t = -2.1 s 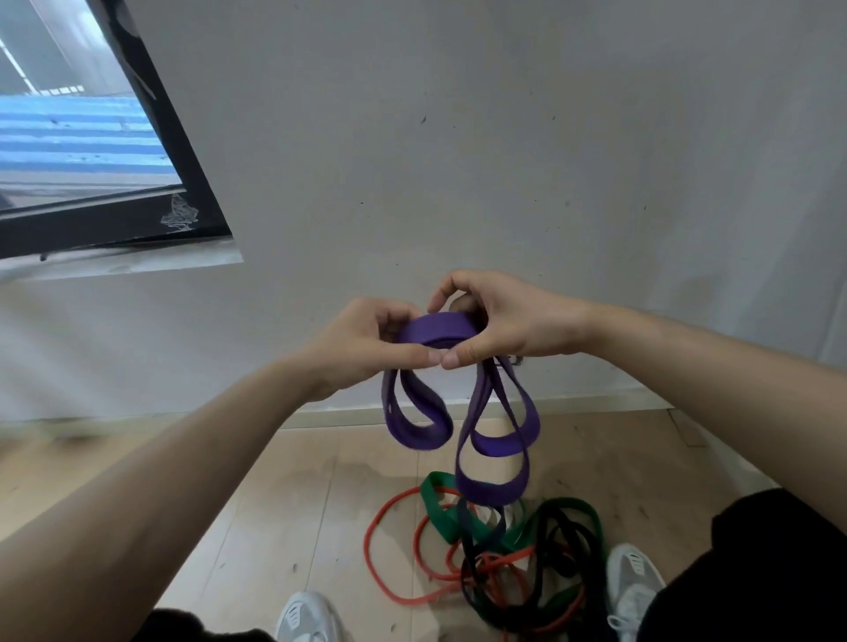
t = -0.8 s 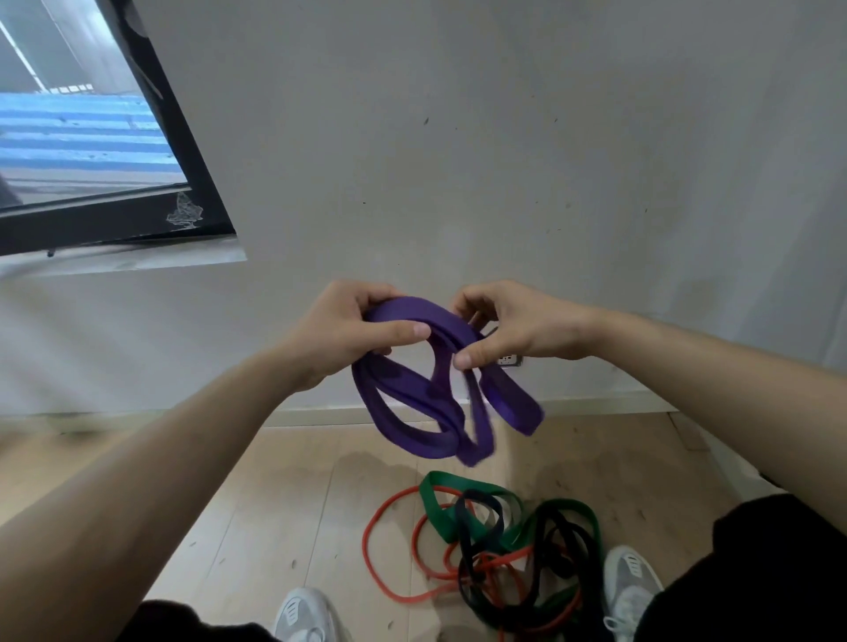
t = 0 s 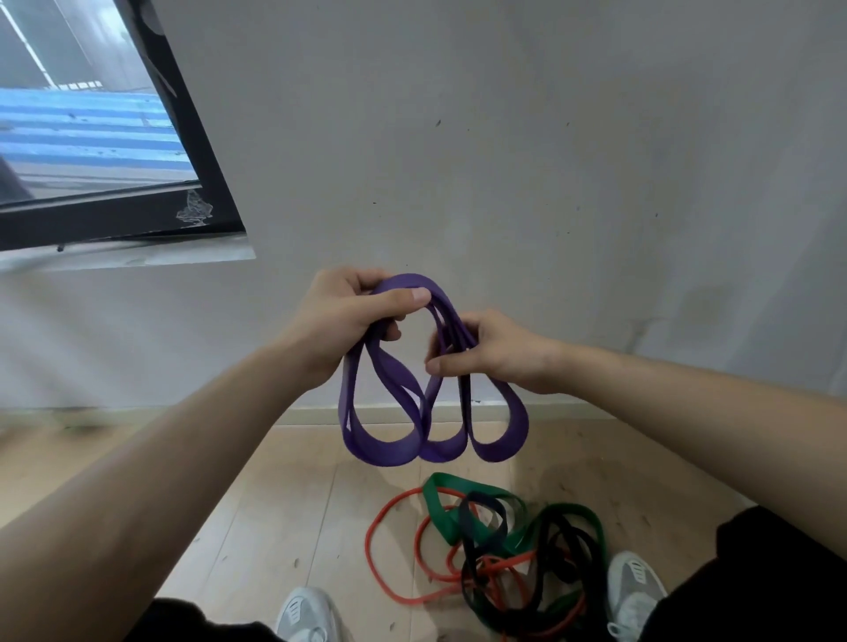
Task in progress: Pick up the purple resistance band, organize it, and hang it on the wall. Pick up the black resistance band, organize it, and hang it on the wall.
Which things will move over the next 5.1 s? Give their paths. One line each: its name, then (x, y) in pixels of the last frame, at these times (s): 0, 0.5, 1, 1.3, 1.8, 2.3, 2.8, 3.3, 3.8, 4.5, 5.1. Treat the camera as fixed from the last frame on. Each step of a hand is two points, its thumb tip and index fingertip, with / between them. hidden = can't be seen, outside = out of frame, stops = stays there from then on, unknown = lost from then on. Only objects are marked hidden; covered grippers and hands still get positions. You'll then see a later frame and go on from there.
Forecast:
purple resistance band: (418, 285) (440, 243) outside outside outside outside (391, 64) stops
black resistance band: (540, 569) (540, 569) (540, 569) (540, 569) (540, 569) (540, 569) (540, 569) (540, 569) (523, 595) (486, 504) (500, 386)
left hand: (426, 295)/(415, 304) (404, 297)/(403, 281) (427, 79)/(431, 88) outside outside outside (405, 162)/(409, 151) (448, 498)/(453, 492) (484, 604)/(484, 587) (428, 491)/(419, 506) (423, 316)/(420, 341)
right hand: (431, 367)/(432, 356) (484, 258)/(474, 260) outside outside outside outside (473, 148)/(474, 138) (505, 488)/(509, 486) (553, 639)/(535, 597) (506, 495)/(511, 485) (485, 252)/(478, 274)

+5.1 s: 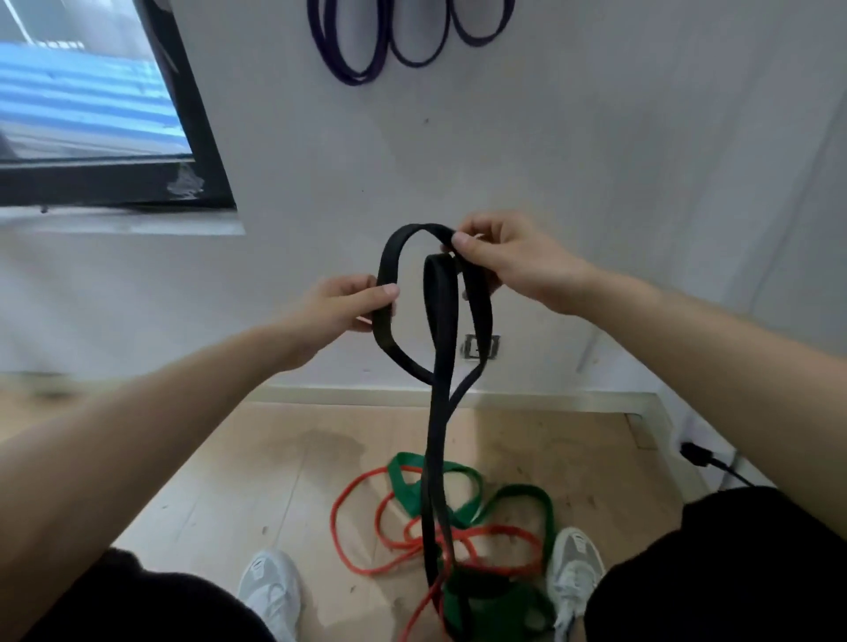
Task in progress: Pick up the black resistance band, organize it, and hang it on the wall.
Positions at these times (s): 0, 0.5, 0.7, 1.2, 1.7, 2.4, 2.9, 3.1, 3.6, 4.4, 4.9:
black resistance band: (442, 318) (475, 352) (453, 318) (439, 250) (443, 311) (395, 328) (432, 281) (425, 295) (444, 319) (390, 295) (400, 330)
left hand: (399, 291)/(394, 315) (382, 275)/(384, 291) (377, 275)/(387, 303) (400, 301)/(414, 314) (465, 345)/(467, 326) (409, 297)/(410, 288) (376, 291)/(393, 310) (396, 304)/(401, 321) (459, 359)/(457, 335) (414, 307)/(414, 303) (410, 302)/(429, 325)
right hand: (456, 239)/(449, 258) (452, 323)/(464, 341) (452, 301)/(452, 320) (469, 240)/(469, 261) (467, 237)/(458, 234) (521, 263)/(516, 259) (490, 288)/(482, 298) (470, 284)/(480, 295) (474, 237)/(475, 241) (531, 264)/(523, 262) (533, 265)/(525, 259)

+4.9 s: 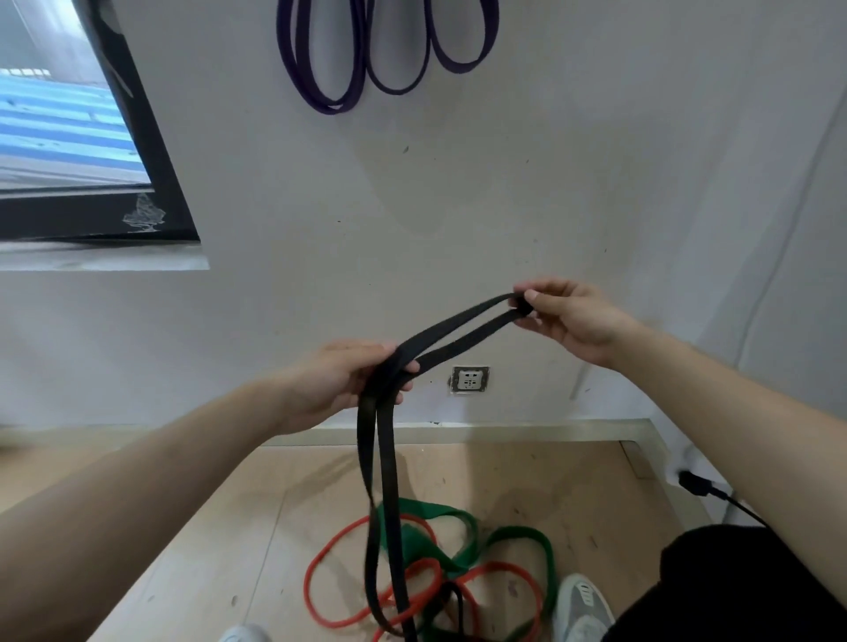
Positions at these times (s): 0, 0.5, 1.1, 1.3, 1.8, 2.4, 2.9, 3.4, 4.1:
black resistance band: (384, 381) (388, 375) (434, 364) (407, 361) (385, 348) (416, 339) (386, 326) (397, 329) (393, 309)
left hand: (395, 347)/(417, 373) (397, 340)/(419, 367) (431, 361)/(452, 400) (413, 336)/(424, 377) (408, 313)/(402, 354) (406, 341)/(422, 375) (398, 284)/(409, 316) (398, 312)/(418, 352) (380, 302)/(383, 329)
right hand: (526, 299)/(518, 293) (424, 399)/(411, 366) (490, 276)/(477, 266) (502, 294)/(492, 280) (445, 362)/(429, 338) (489, 250)/(483, 250) (452, 338)/(438, 318) (430, 292)/(422, 292) (486, 331)/(478, 324)

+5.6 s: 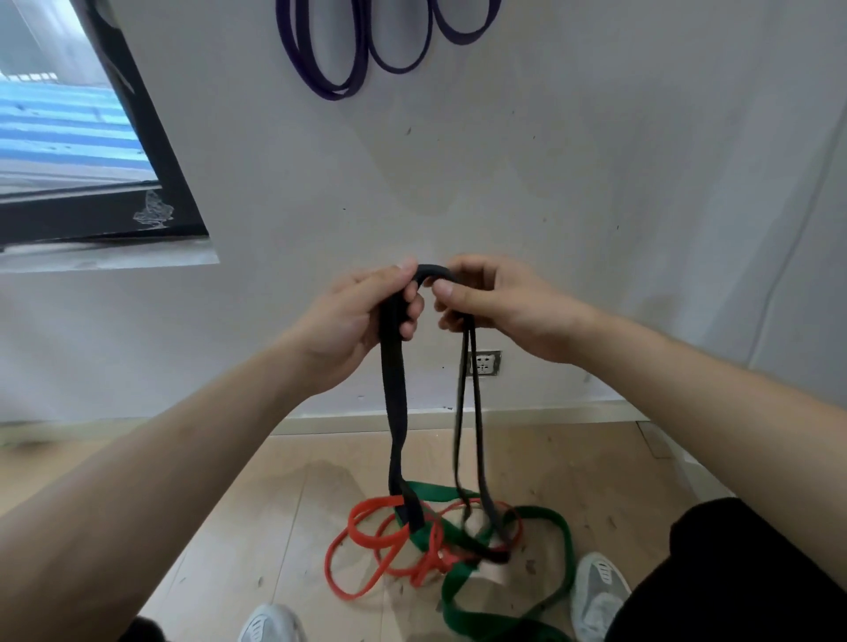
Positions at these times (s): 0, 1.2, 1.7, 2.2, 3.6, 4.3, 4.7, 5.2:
black resistance band: (423, 274) (418, 273) (443, 256) (426, 283) (490, 282) (481, 264) (483, 282) (466, 307)
red resistance band: (400, 545) (398, 529) (412, 516) (385, 509) (419, 564) stops
left hand: (413, 263)/(412, 302) (402, 251)/(408, 305) (413, 318)/(429, 351) (374, 259)/(380, 295) (405, 363)/(401, 340) (429, 362)/(410, 351) (364, 295)/(386, 307) (354, 335)/(360, 317)
right hand: (435, 293)/(427, 294) (428, 325)/(425, 318) (470, 219)/(478, 224) (466, 352)/(471, 346) (457, 287)/(454, 291) (484, 260)/(483, 266) (497, 276)/(494, 286) (486, 299)/(483, 305)

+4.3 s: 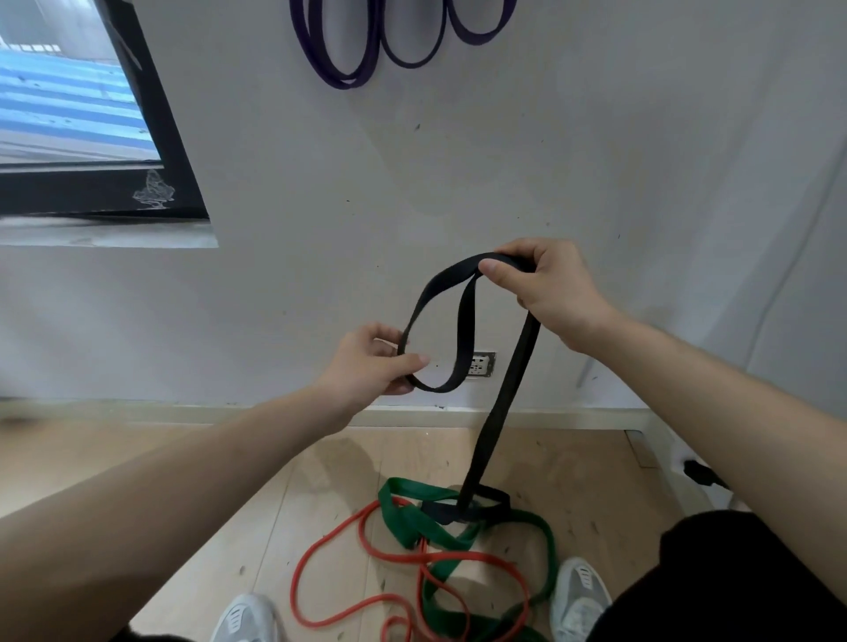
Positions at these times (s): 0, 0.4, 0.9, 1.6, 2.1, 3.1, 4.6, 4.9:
black resistance band: (483, 263) (483, 282) (465, 306) (457, 325) (401, 279) (417, 235) (417, 232) (438, 234)
left hand: (426, 358)/(406, 347) (364, 287)/(385, 301) (351, 327)/(358, 310) (433, 326)/(437, 334) (327, 217)/(340, 235) (436, 244)/(422, 253) (403, 295)/(409, 278) (412, 314)/(417, 293)
right hand: (486, 260)/(485, 266) (498, 276)/(494, 287) (485, 299)/(482, 305) (456, 355)/(453, 327) (446, 367)/(442, 361) (432, 296)/(425, 274) (418, 249)/(414, 239) (436, 250)/(431, 224)

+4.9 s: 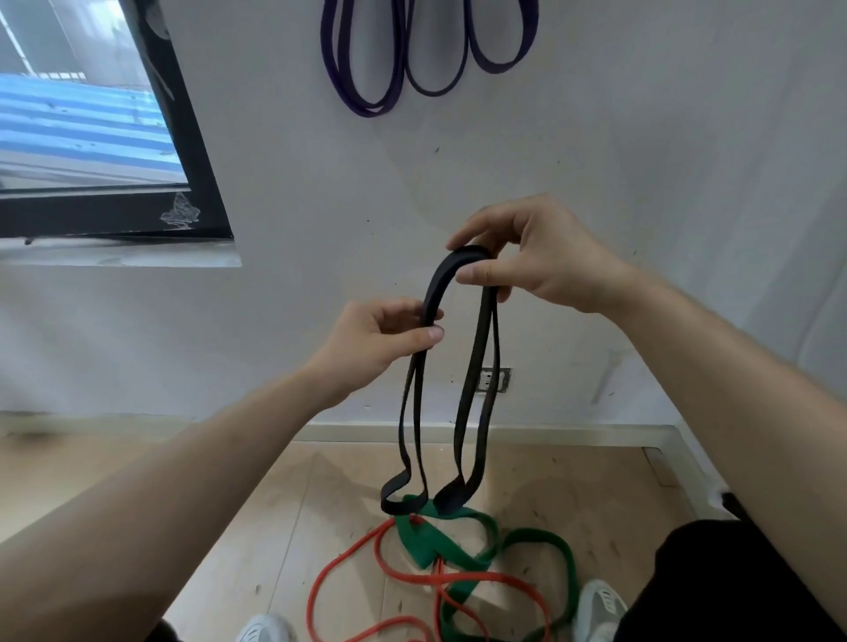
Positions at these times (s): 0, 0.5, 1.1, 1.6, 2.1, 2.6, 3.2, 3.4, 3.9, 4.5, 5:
black resistance band: (463, 255) (470, 310) (485, 328) (443, 316) (448, 330) (507, 233) outside outside outside outside outside
left hand: (437, 333)/(442, 313) (503, 371)/(497, 353) (471, 379)/(469, 370) (444, 331)/(444, 333) (448, 358)/(443, 351) (469, 290)/(464, 265) outside outside outside outside outside
right hand: (463, 271)/(457, 247) (487, 233)/(485, 210) (594, 227)/(596, 215) (519, 373)/(508, 339) (456, 344)/(461, 338) (550, 225)/(546, 230) (700, 7)/outside outside outside outside (560, 10)/outside

